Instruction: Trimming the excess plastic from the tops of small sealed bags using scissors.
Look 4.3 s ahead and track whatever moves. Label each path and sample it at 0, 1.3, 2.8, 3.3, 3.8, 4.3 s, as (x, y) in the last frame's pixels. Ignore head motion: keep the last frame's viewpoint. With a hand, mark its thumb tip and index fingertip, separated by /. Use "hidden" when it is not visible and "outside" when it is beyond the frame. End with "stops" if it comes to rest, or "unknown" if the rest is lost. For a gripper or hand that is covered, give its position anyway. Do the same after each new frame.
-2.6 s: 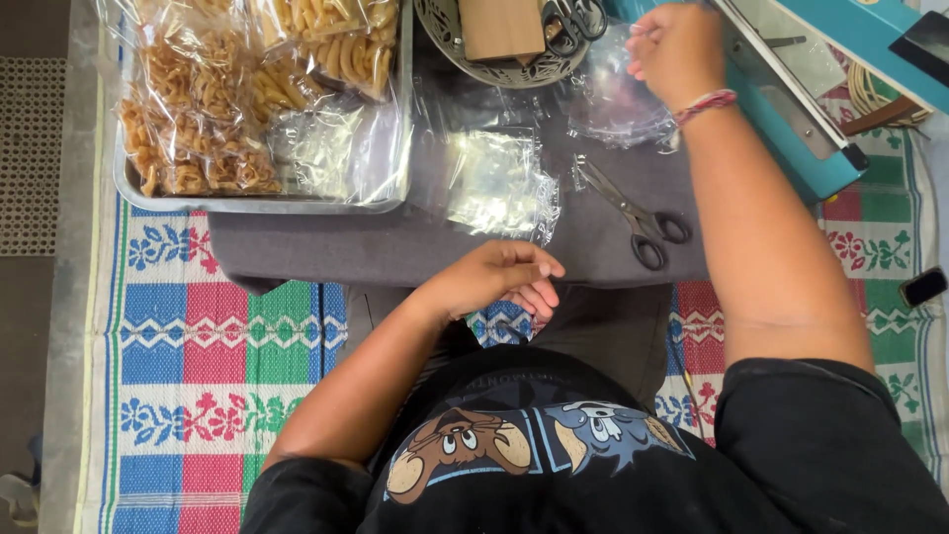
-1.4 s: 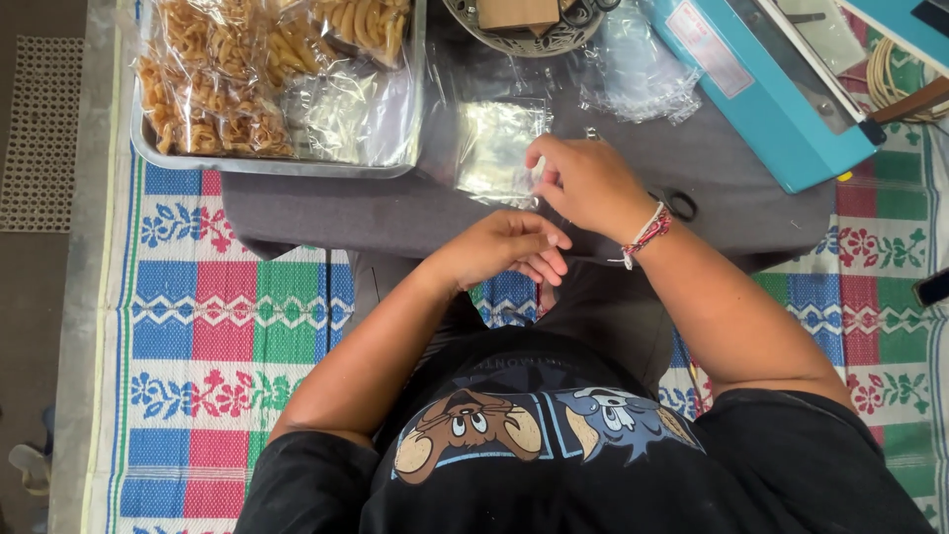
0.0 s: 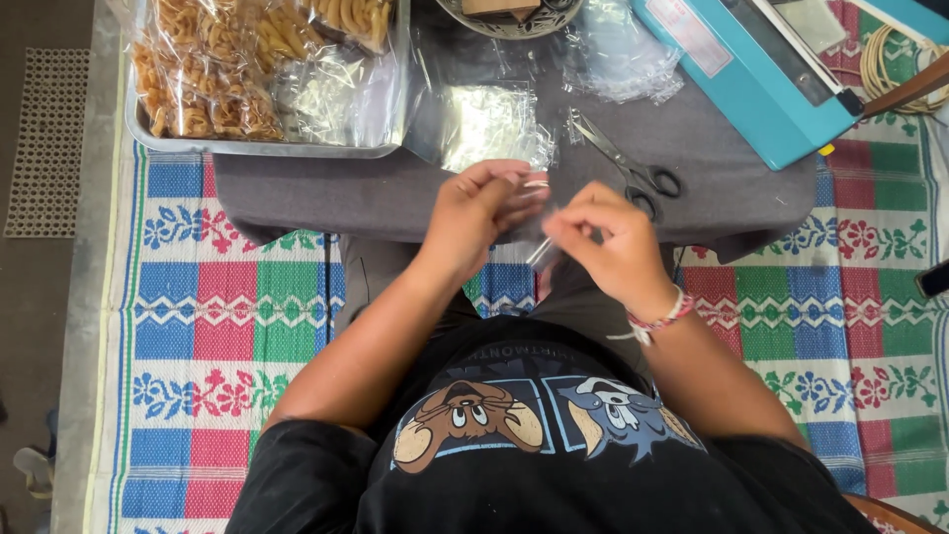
small clear plastic bag: (537, 225) (551, 206) (535, 189) (530, 208) (518, 281) (529, 281)
left hand: (516, 177)/(529, 165) (543, 195)/(551, 185) (487, 162)/(487, 161) (469, 176)/(474, 172) (539, 299)/(561, 233) (539, 286)/(548, 306)
right hand: (546, 226)/(548, 229) (564, 188)/(568, 190) (593, 191)/(586, 202) (594, 204)/(593, 222) (531, 272)/(546, 282) (548, 263)/(558, 269)

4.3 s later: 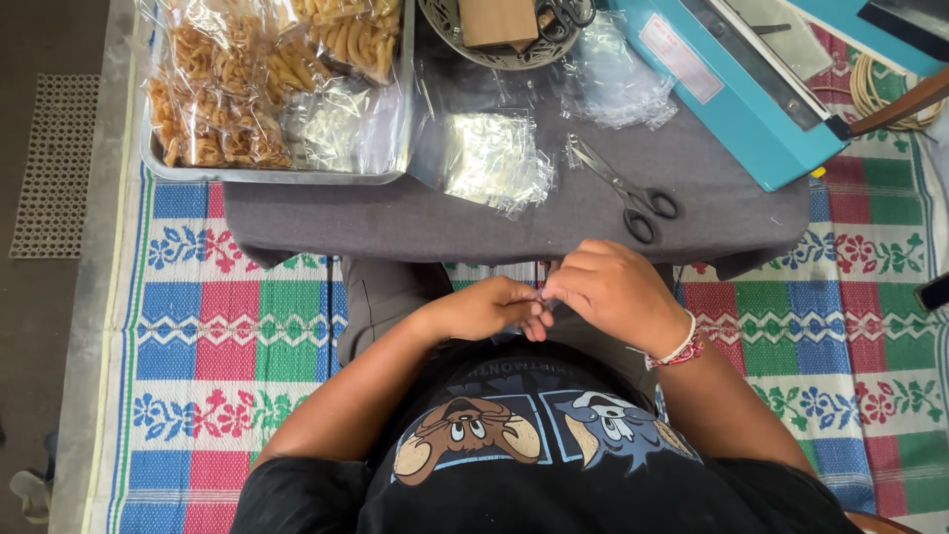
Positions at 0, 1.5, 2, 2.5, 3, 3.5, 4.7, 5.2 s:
black-handled scissors: (624, 191) (638, 199) (628, 241) (589, 272) stops
small clear plastic bag: (531, 303) (505, 297) (497, 281) (495, 276) (489, 277) (496, 281) (498, 284) (503, 285)
left hand: (541, 308)/(551, 328) (525, 264)/(543, 278) (512, 243)/(532, 258) (509, 243)/(529, 257) (506, 246)/(525, 260) (512, 259)/(531, 272) (519, 268)/(534, 284) (528, 283)/(538, 301)
right hand: (549, 286)/(560, 292) (653, 237)/(662, 199) (652, 283)/(644, 248) (582, 311)/(577, 269) (605, 308)/(568, 294) (621, 305)/(574, 299) (631, 301)/(570, 307) (647, 296)/(571, 304)

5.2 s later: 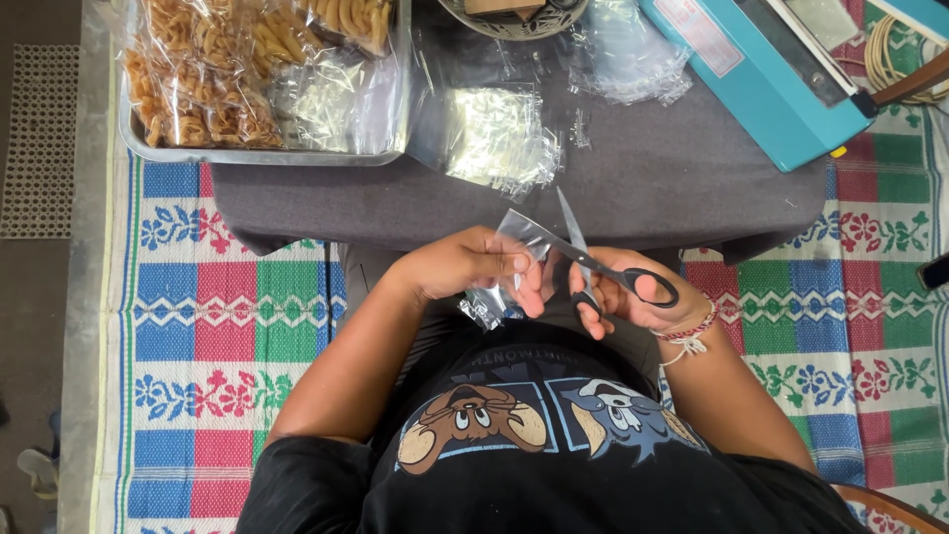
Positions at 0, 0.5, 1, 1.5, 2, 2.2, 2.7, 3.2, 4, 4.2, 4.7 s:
black-handled scissors: (592, 263) (587, 259) (590, 260) (597, 260) (578, 264) (586, 269) (591, 255) (647, 192) (637, 174) stops
small clear plastic bag: (506, 270) (514, 271) (518, 276) (509, 271) (514, 282) (510, 286) (514, 307) (500, 291) (507, 284) (519, 275) (568, 201)
left hand: (532, 268)/(542, 287) (539, 268)/(549, 288) (551, 275)/(563, 297) (539, 266)/(553, 288) (539, 280)/(552, 304) (535, 278)/(543, 302) (540, 308)/(543, 330) (520, 288)/(530, 309) (531, 266)/(546, 281) (552, 258)/(565, 275) (535, 249)/(557, 257)
right hand: (658, 282)/(576, 289) (657, 273)/(569, 280) (661, 276)/(573, 280) (671, 282)/(581, 283) (639, 284)/(565, 282) (653, 295)/(575, 291) (656, 279)/(567, 271) (636, 226)/(661, 206) (623, 206)/(622, 194) (553, 251)/(553, 224) (603, 167)/(597, 171)

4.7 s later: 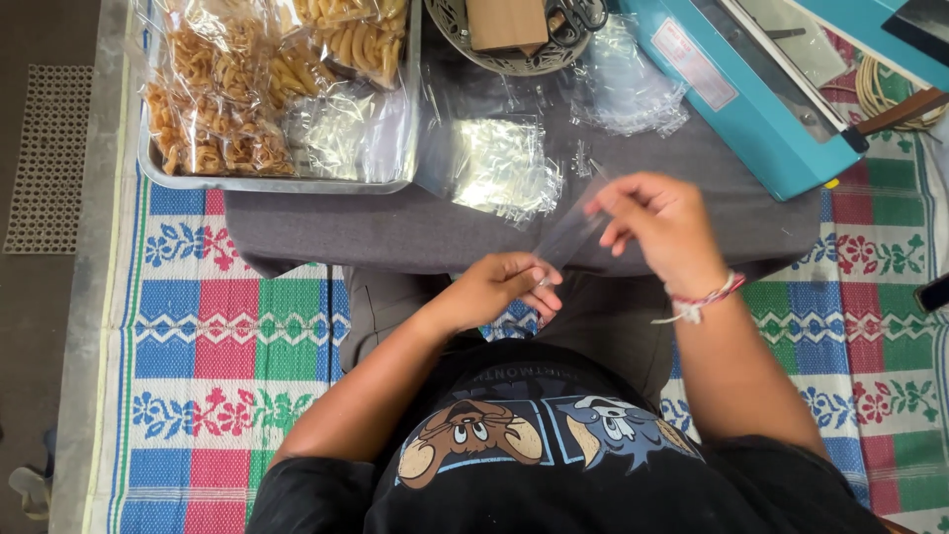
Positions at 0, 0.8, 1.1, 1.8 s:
small clear plastic bag: (571, 227) (622, 69) (619, 75) (625, 79)
left hand: (538, 272)/(559, 280) (533, 256)/(545, 252) stops
right hand: (605, 195)/(598, 198) (642, 38)/(631, 51) (624, 26)/(630, 24) (532, 173)/(534, 165)

